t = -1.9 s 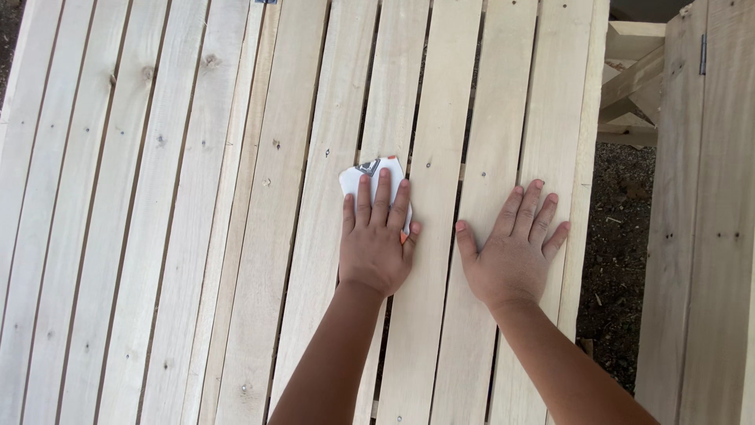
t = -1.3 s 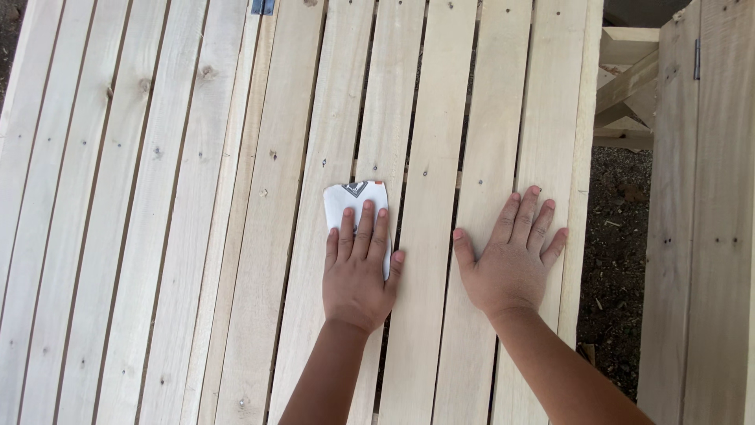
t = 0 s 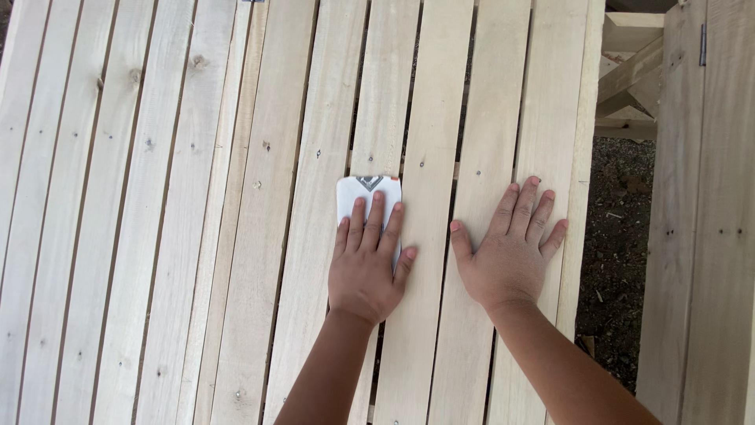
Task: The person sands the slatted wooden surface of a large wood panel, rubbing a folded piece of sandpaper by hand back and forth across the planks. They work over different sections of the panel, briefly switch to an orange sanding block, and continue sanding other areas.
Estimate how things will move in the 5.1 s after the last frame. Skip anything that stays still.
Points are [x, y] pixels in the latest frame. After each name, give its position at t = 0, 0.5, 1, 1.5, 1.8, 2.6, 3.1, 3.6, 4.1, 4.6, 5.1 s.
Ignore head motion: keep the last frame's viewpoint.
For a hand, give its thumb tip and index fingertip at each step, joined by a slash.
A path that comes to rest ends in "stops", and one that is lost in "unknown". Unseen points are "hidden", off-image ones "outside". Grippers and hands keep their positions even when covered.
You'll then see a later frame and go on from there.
white-backed orange sandpaper: [368, 220] [359, 309] [366, 236] [372, 161] [358, 301] [362, 292] [362, 303] [380, 169] [405, 213] [408, 287] [412, 229]
left hand: [411, 248]/[396, 204] [399, 348]/[389, 299] [404, 273]/[388, 228] [414, 195]/[396, 152] [395, 339]/[379, 291] [400, 331]/[390, 282] [395, 342]/[386, 293] [417, 205]/[405, 164] [440, 248]/[434, 205] [450, 322]/[440, 275] [454, 267]/[442, 219]
right hand: [458, 222]/[523, 185] [459, 220]/[522, 184] [457, 220]/[521, 183] [457, 222]/[521, 186] [457, 219]/[520, 184] [457, 220]/[511, 181] [457, 221]/[495, 180] [454, 224]/[498, 182] [466, 225]/[491, 186] [499, 236]/[526, 195] [493, 233]/[522, 192]

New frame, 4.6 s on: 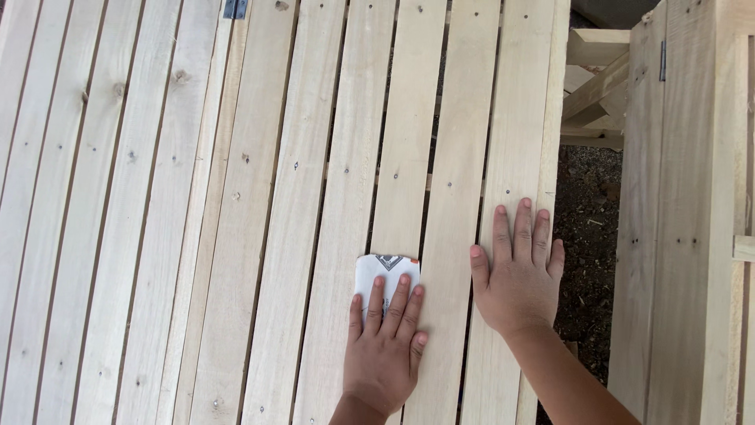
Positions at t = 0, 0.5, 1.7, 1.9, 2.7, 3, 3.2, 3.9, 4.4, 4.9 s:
white-backed orange sandpaper: [387, 296] [391, 239] [386, 158] [383, 216] [318, 339] [270, 207] [309, 262] [227, 309] [286, 307] [303, 315]
left hand: [428, 330]/[419, 284] [431, 277]/[420, 229] [433, 189]/[412, 147] [426, 253]/[407, 207] [364, 362]/[345, 315] [321, 219]/[286, 192] [363, 280]/[328, 248] [284, 284]/[236, 285] [231, 305]/[278, 314] [213, 338]/[175, 331]
right hand: [476, 246]/[503, 205] [470, 243]/[498, 202] [468, 245]/[495, 205] [469, 244]/[496, 203] [467, 237]/[500, 197] [458, 234]/[496, 194] [459, 231]/[497, 193] [470, 216]/[509, 177] [316, 240]/[309, 237] [324, 352]/[283, 314]

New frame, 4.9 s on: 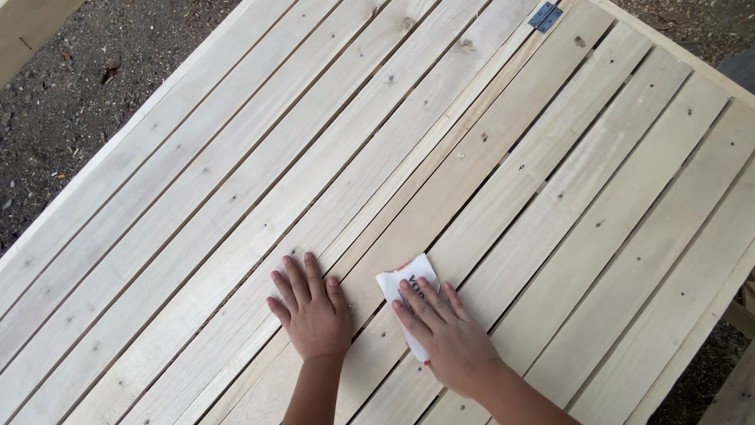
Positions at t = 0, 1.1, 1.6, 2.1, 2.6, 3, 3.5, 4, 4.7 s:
white-backed orange sandpaper: [418, 305] [422, 302] [420, 310] [404, 288] [385, 263] [367, 247] [377, 249] [384, 256] [429, 228]
right hand: [417, 345]/[405, 294] [412, 353]/[399, 304] [406, 358]/[394, 309] [397, 334]/[381, 289] [376, 306]/[363, 264] [360, 292]/[345, 252] [366, 291]/[358, 247] [366, 295]/[361, 251] [391, 258]/[408, 213]

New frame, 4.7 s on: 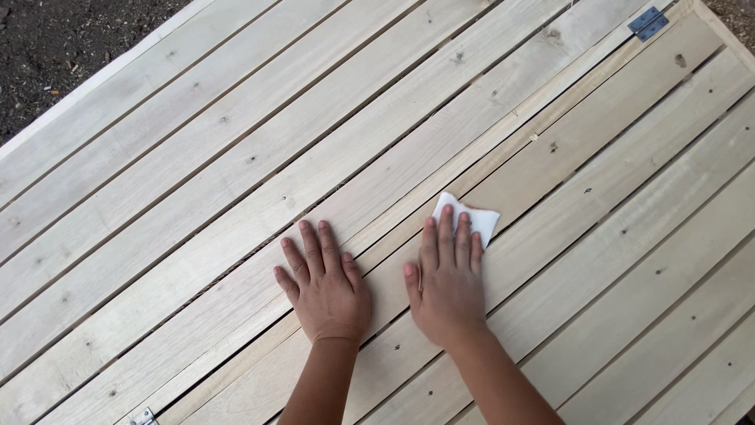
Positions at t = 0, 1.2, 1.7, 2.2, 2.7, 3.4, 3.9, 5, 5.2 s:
white-backed orange sandpaper: [459, 238] [435, 270] [441, 269] [431, 250] [478, 218] [426, 266] [413, 269] [392, 249] [393, 264]
left hand: [346, 253]/[319, 220] [325, 242]/[290, 222] [327, 246]/[290, 225] [353, 238]/[320, 206] [374, 237]/[347, 201] [374, 232]/[349, 196] [360, 223]/[343, 189] [334, 270]/[297, 249] [338, 271]/[301, 251]
right hand: [411, 262]/[438, 218] [381, 287]/[421, 246] [383, 280]/[425, 244] [387, 259]/[426, 219] [429, 226]/[476, 198] [388, 286]/[413, 238] [378, 305]/[391, 253] [361, 293]/[372, 224] [376, 275]/[369, 250]

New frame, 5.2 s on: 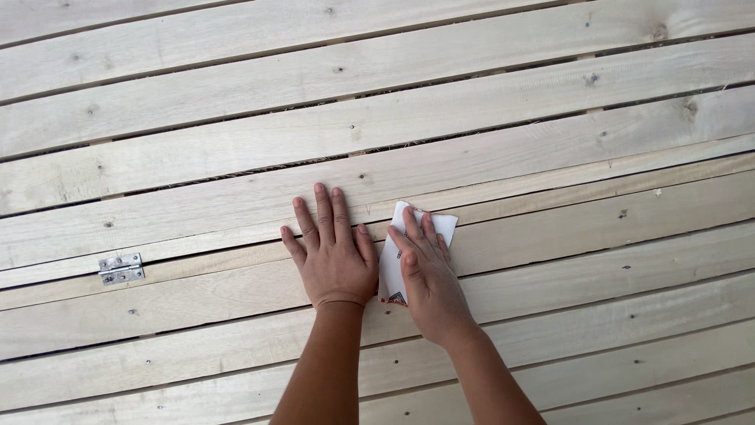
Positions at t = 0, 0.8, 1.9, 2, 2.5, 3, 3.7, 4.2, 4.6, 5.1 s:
white-backed orange sandpaper: [415, 251] [420, 249] [583, 188] [477, 213] [604, 198] [583, 202] [634, 208] [501, 217] [454, 222] [637, 185]
left hand: [359, 229]/[333, 192] [362, 228]/[341, 191] [341, 223]/[319, 186] [343, 223]/[321, 185] [350, 224]/[329, 186] [348, 220]/[325, 182] [349, 232]/[316, 202] stops
right hand: [398, 256]/[397, 225] [388, 250]/[407, 210] [541, 175]/[589, 152] [429, 219]/[461, 178] [560, 182]/[605, 156] [558, 180]/[571, 148] [599, 190]/[639, 160] [461, 228]/[470, 184] [416, 227]/[432, 184] [598, 160]/[644, 138]

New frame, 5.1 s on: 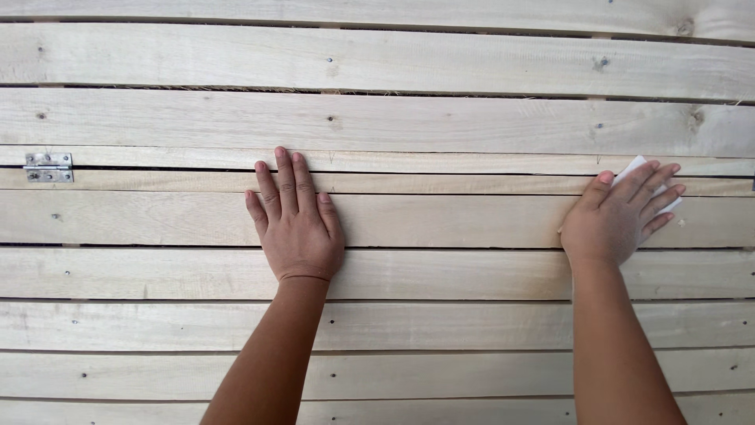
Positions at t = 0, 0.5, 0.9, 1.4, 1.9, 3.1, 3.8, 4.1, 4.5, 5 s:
white-backed orange sandpaper: [629, 202] [385, 208] [528, 182] [364, 185] [550, 194] [448, 200] [473, 191] [560, 195] [487, 200] [382, 208]
right hand: [597, 168]/[649, 154] [351, 225]/[362, 176] [493, 196]/[529, 159] [335, 198]/[342, 176] [517, 174]/[554, 136] [422, 201]/[441, 159] [451, 185]/[475, 146] [532, 179]/[582, 153] [460, 192]/[482, 152] [349, 214]/[359, 173]

